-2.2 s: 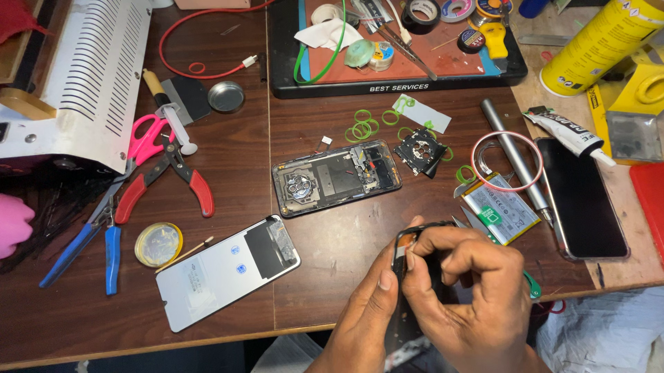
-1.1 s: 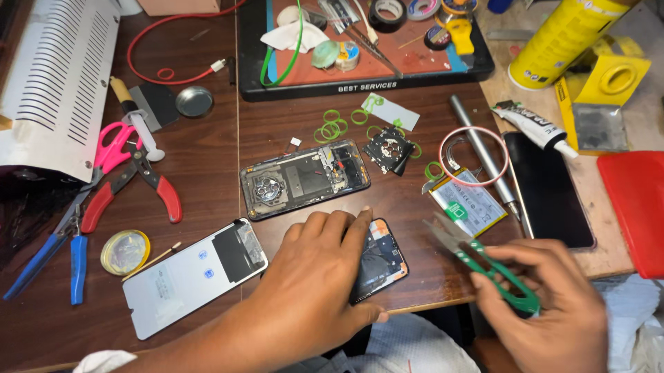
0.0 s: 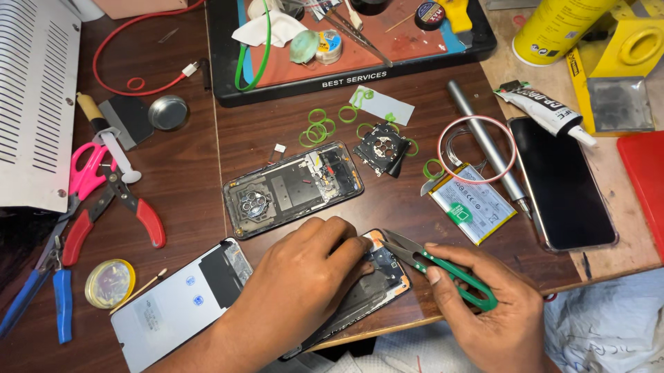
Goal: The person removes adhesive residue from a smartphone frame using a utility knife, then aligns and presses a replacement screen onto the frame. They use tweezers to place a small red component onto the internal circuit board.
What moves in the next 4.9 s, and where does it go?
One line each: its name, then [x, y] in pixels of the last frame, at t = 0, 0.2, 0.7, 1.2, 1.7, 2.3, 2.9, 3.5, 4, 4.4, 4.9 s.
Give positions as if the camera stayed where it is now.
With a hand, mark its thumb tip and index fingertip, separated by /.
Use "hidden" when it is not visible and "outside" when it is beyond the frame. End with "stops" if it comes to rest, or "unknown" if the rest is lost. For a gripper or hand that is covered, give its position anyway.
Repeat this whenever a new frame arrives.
black phone frame with orange corners: [342, 293] [343, 295] [343, 300] [342, 299] [343, 293] [346, 281] [346, 281] [352, 280] [359, 283] [369, 292] [387, 333]
green thread snips: [441, 269] [439, 269] [435, 265] [434, 266] [433, 266] [441, 266] [502, 245] [451, 234] stops
left hand: [368, 274]/[368, 243] [369, 274]/[369, 243] [352, 260]/[373, 232] [355, 252]/[360, 237] [342, 250]/[341, 239] [91, 278]/[57, 272] [91, 285]/[57, 279] [353, 333]/[333, 234] [343, 339]/[295, 265] outside/[305, 263] [275, 313]/[366, 297]
right hand: [433, 276]/[435, 247] [430, 274]/[432, 247] [429, 269]/[429, 247] [424, 269]/[426, 250] [419, 266]/[423, 246] [432, 260]/[438, 241] [500, 250]/[526, 225] [483, 239]/[491, 226] [462, 324]/[442, 213] [458, 260]/[415, 233] [457, 284]/[415, 301]

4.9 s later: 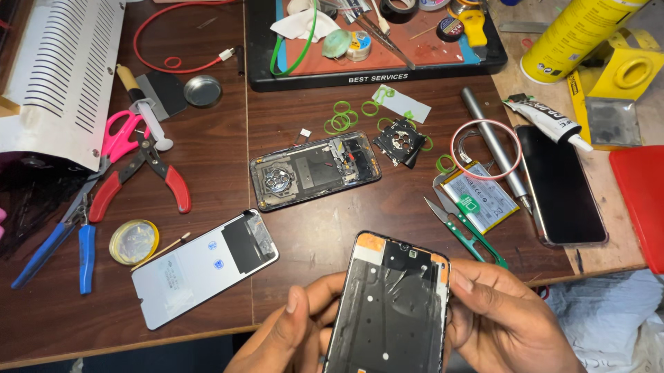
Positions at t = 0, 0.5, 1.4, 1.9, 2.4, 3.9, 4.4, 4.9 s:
black phone frame with orange corners: [391, 316] [388, 322] outside outside outside hidden [326, 292] [298, 274]
replacement phone screen with silver back: [205, 269] [205, 269] [213, 267] [297, 282] [292, 280] hidden [497, 239] [448, 236]
left hand: [288, 286]/[370, 284] [325, 297]/[373, 275] outside/[168, 335] outside/[219, 317] outside/[226, 319] unknown
right hand: [459, 275]/[417, 291] [460, 276]/[420, 303] [264, 287]/[224, 221] [348, 307]/[325, 229] [333, 314]/[316, 228] unknown

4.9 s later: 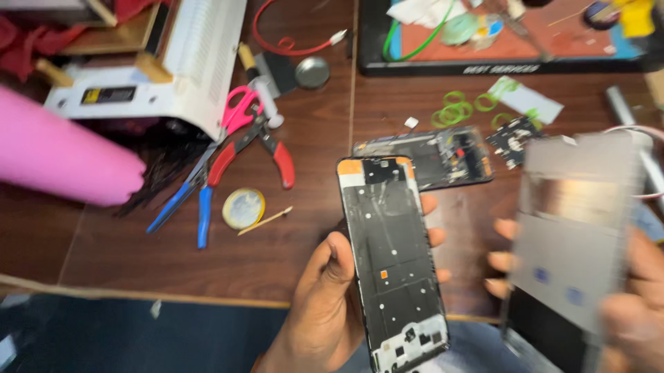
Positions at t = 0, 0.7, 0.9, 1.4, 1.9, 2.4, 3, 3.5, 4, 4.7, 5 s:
black phone frame with orange corners: [392, 264] [397, 243] [397, 245] [396, 242] [398, 244] [408, 246] [412, 249] [414, 246] [422, 250] [449, 261] [464, 276]
replacement phone screen with silver back: [569, 254] [446, 237] [439, 244] [434, 242] [428, 243] [427, 248] [425, 247] [421, 244] [429, 249] [453, 263] [468, 279]
left hand: [331, 248]/[402, 206] [365, 241]/[397, 187] [370, 245]/[400, 189] [370, 243]/[401, 188] [384, 249]/[407, 194] [397, 250]/[412, 191] [394, 251]/[412, 193] [409, 285]/[414, 205] [427, 303]/[424, 207] [440, 292]/[440, 215] [463, 282]/[465, 243]
right hand: [592, 276]/[564, 195] [420, 296]/[464, 191] [414, 300]/[457, 196] [414, 298]/[451, 198] [405, 303]/[442, 198] [402, 308]/[435, 200] [406, 312]/[438, 206] [451, 274]/[435, 229] [461, 290]/[444, 251] [494, 274]/[487, 251] [511, 276]/[505, 256]

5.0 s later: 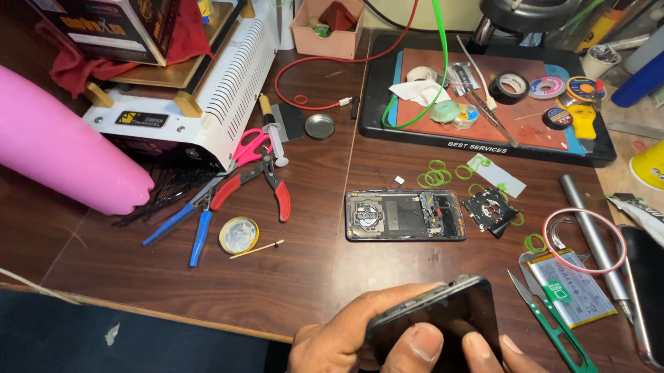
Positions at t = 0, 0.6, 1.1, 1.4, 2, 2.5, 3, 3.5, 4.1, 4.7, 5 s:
black phone frame with orange corners: [438, 332] [447, 335] [445, 360] [446, 366] outside outside outside outside outside outside outside
replacement phone screen with silver back: [441, 336] [451, 340] [452, 368] outside outside outside outside outside outside outside outside
left hand: [431, 324]/[437, 292] [439, 329]/[442, 296] [438, 369]/[437, 334] outside/[441, 341] outside/[449, 354] outside/[452, 338] outside/[477, 350] outside/[484, 359] outside/[481, 368] outside/[492, 371] outside/[446, 371]
right hand: [485, 342]/[480, 320] [509, 336]/[505, 319] [528, 330]/[507, 301] [499, 368]/[484, 337] outside/[477, 343] outside/[489, 345] outside/[526, 355] outside [558, 366]/[532, 308] outside/[545, 352] [625, 349]/[599, 334]

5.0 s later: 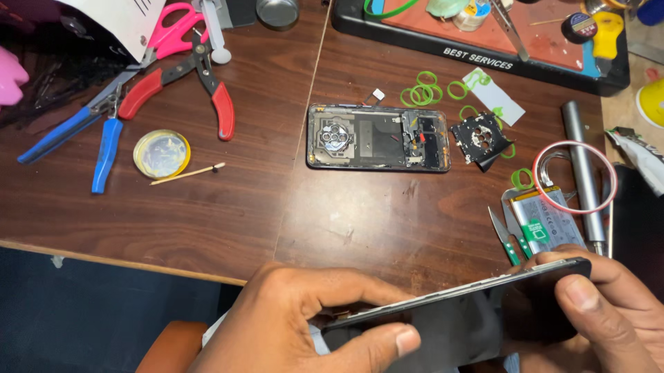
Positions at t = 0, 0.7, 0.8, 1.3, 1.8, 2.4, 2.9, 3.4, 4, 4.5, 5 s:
black phone frame with orange corners: [456, 316] [455, 316] [443, 307] [325, 284] [331, 274] [366, 308] [378, 322] [384, 322] [393, 331] [401, 342] [409, 339]
replacement phone screen with silver back: [462, 326] [453, 323] [441, 312] [323, 285] [329, 274] [365, 307] [378, 322] [384, 322] [393, 333] [400, 348] [407, 352]
left hand: [405, 339]/[406, 309] [383, 353]/[380, 248] [350, 334]/[364, 236] [342, 273]/[346, 252] [362, 269]/[362, 257] [403, 329]/[408, 290] [417, 361]/[423, 328] outside/[438, 302] outside/[422, 354] outside/[413, 325] [401, 339]/[406, 301]
right hand: [571, 282]/[548, 267] [551, 314]/[527, 288] [537, 313]/[517, 286] [399, 330]/[388, 297] [413, 339]/[399, 328] [427, 262]/[438, 231] [516, 233]/[478, 226] [435, 337]/[433, 240] [490, 269]/[449, 254] [472, 332]/[455, 301] [473, 342]/[462, 317]

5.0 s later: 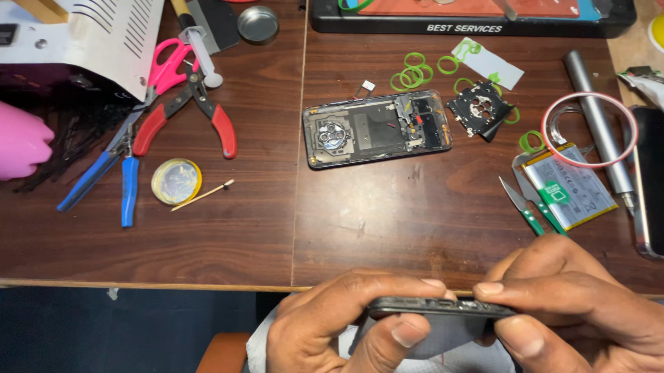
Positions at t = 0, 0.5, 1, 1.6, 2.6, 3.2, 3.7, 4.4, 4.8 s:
black phone frame with orange corners: [438, 321] [442, 332] [449, 346] [452, 349] [440, 339] [465, 356] [432, 345] [444, 349] [442, 322]
replacement phone screen with silver back: [438, 334] [444, 344] [449, 356] [454, 361] [438, 348] [468, 366] [434, 356] [442, 354] [442, 329]
left hand: [425, 322]/[428, 284] [433, 338]/[433, 300] [436, 358]/[443, 322] [437, 357]/[441, 324] [444, 360]/[439, 322] [457, 367]/[455, 335] [424, 349]/[425, 315] [461, 366]/[453, 331] [450, 335]/[427, 234]
right hand: [506, 316]/[491, 292] [500, 336]/[495, 320] [473, 346]/[513, 341] [523, 279]/[529, 293] [465, 332]/[482, 280] [650, 253]/[624, 290] [642, 327]/[590, 327] [468, 338]/[486, 262] [493, 338]/[491, 268]

